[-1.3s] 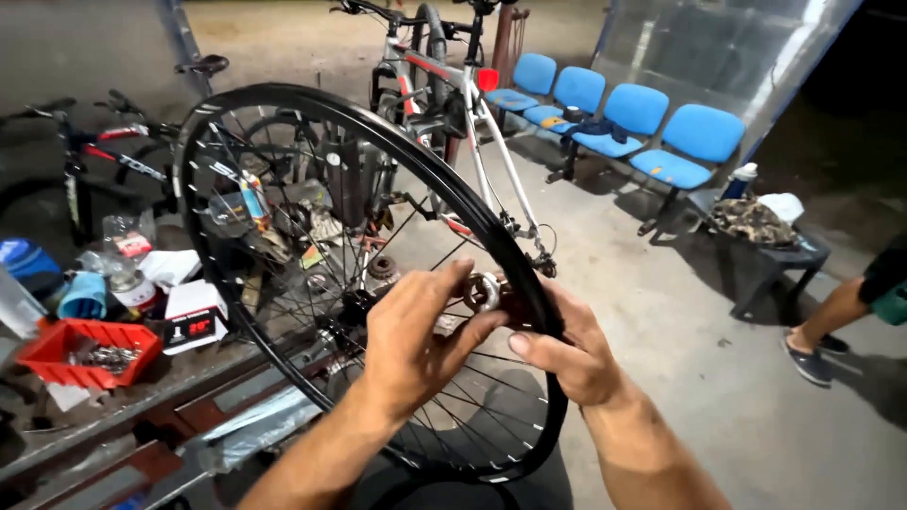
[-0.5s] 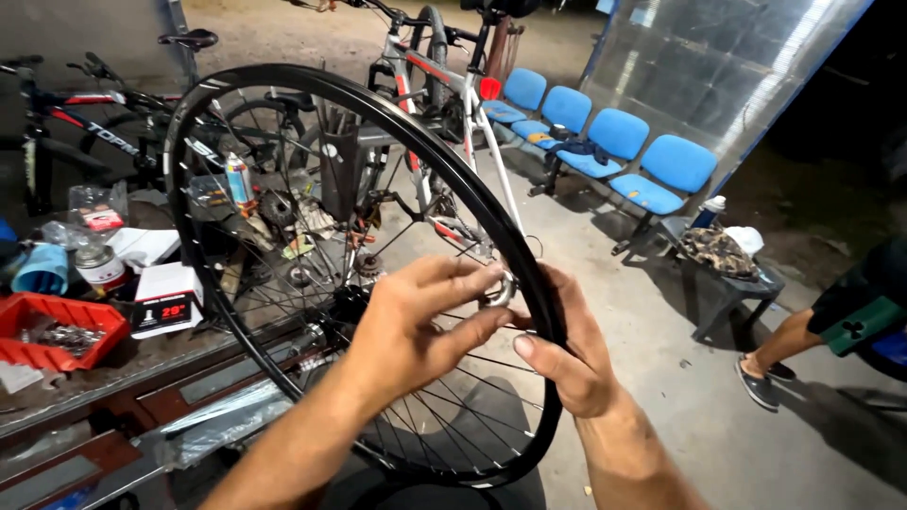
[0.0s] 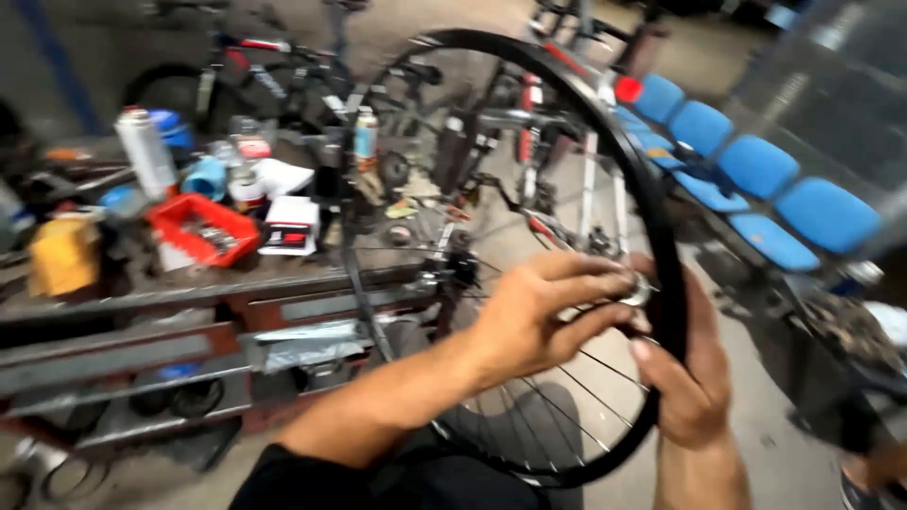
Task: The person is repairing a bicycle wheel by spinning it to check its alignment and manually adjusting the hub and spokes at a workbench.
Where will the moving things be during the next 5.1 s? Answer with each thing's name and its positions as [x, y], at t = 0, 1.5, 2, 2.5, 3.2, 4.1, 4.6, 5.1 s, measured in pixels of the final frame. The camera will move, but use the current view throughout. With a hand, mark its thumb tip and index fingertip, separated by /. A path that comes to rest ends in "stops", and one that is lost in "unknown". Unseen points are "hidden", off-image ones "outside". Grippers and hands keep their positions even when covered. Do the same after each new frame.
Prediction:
black spoked bicycle wheel: [475, 264] [515, 261] [504, 259] [505, 261] [493, 253] [502, 260] [499, 258] [495, 255]
round silver spoke wrench: [632, 290] [640, 373] [641, 286] [631, 271] [634, 352] [635, 284] [629, 296] [623, 311]
left hand: [625, 316]/[633, 286] [645, 409]/[663, 349] [649, 305]/[654, 262] [633, 278]/[637, 249] [632, 397]/[655, 330] [642, 309]/[647, 257] [641, 275]/[636, 292] [628, 291]/[642, 283]
right hand: [643, 343]/[653, 261] [677, 343]/[664, 250] [654, 333]/[662, 254] [649, 335]/[674, 263] [653, 393]/[664, 324] [664, 331]/[681, 253] [638, 346]/[655, 283] [647, 363]/[635, 334]

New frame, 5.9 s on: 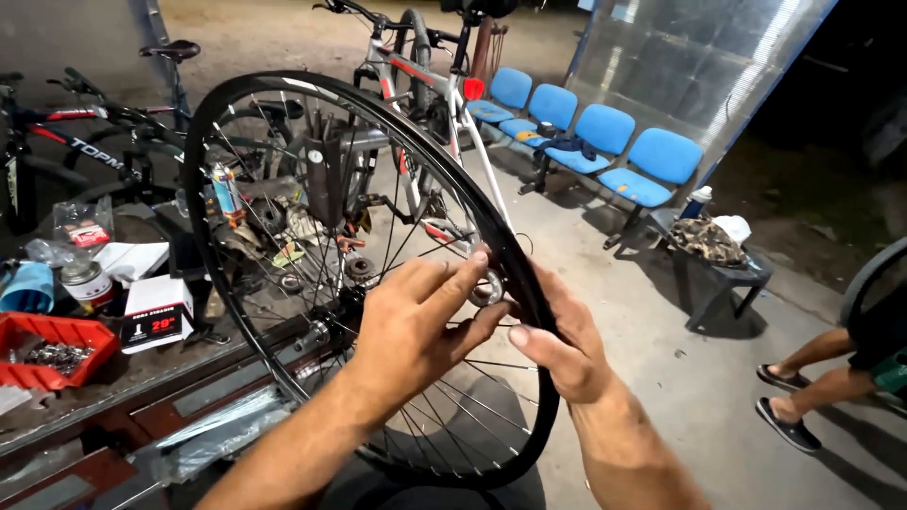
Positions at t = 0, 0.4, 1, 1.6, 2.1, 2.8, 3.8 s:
black spoked bicycle wheel: [354, 297] [360, 299] [352, 302] [338, 298] [352, 300] [383, 290] [451, 298]
round silver spoke wrench: [485, 289] [486, 276] [494, 287] [476, 323] [481, 353] [461, 301] [470, 324]
left hand: [505, 303]/[487, 252] [496, 300]/[481, 254] [489, 272]/[493, 282] [480, 305]/[489, 312] [499, 371]/[496, 332] [474, 323]/[458, 275] [483, 320]/[472, 288]
right hand: [515, 332]/[502, 252] [506, 323]/[508, 238] [517, 336]/[521, 277] [499, 363]/[492, 338] [498, 324]/[477, 254] [494, 354]/[497, 255] [524, 344]/[520, 277]

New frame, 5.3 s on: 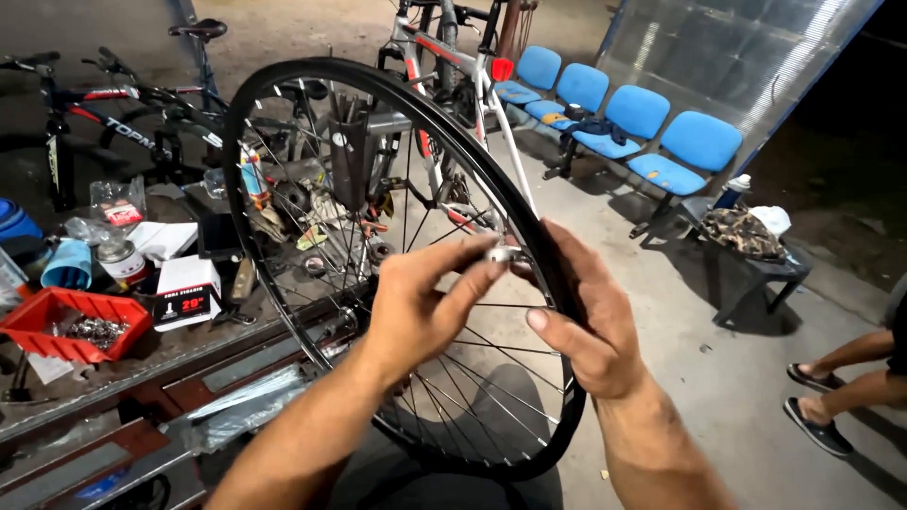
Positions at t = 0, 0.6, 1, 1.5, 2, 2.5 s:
round silver spoke wrench: [500, 256] [515, 290] [489, 287] [482, 250] [514, 278] [522, 293]
left hand: [501, 271]/[503, 237] [525, 332]/[517, 265] [498, 303]/[482, 272] [498, 285]/[484, 235] [525, 305]/[506, 257] [533, 313]/[520, 265]
right hand: [537, 316]/[543, 227] [546, 349]/[572, 279] [551, 372]/[563, 296] [538, 384]/[547, 306] [538, 331]/[548, 243] [541, 339]/[557, 265]

